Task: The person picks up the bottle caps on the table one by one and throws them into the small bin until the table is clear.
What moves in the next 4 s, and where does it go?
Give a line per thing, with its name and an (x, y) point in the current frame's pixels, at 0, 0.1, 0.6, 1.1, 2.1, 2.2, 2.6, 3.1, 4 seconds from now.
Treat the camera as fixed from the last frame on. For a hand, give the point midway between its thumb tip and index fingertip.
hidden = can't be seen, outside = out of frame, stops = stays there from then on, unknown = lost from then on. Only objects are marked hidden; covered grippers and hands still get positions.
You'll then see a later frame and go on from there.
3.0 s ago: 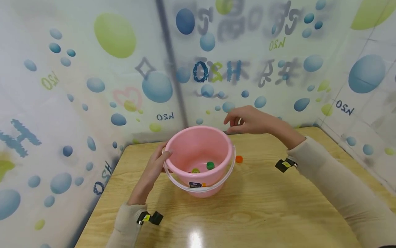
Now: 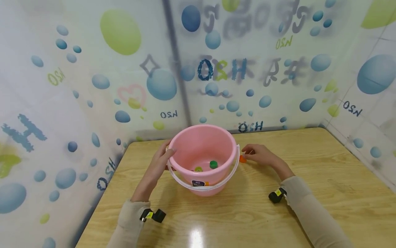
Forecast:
orange bottle cap: (243, 159) (243, 159) (243, 158) (243, 158) (245, 158) (246, 158) (246, 156) (247, 153) (249, 147)

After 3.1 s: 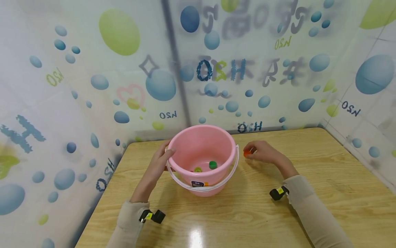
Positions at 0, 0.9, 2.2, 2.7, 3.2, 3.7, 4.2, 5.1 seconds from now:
orange bottle cap: (246, 153) (248, 148) (248, 144) (249, 142) (250, 141) (251, 140) (247, 140) (245, 128)
right hand: (242, 154) (243, 149) (243, 145) (244, 144) (245, 142) (245, 141) (242, 142) (240, 130)

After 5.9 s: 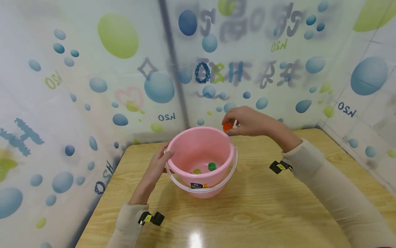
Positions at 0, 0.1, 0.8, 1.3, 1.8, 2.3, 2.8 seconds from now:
orange bottle cap: (227, 127) (223, 128) (209, 133) (207, 134) (206, 135) (208, 135) (207, 148)
right hand: (222, 130) (217, 131) (204, 136) (201, 137) (200, 139) (203, 139) (200, 138)

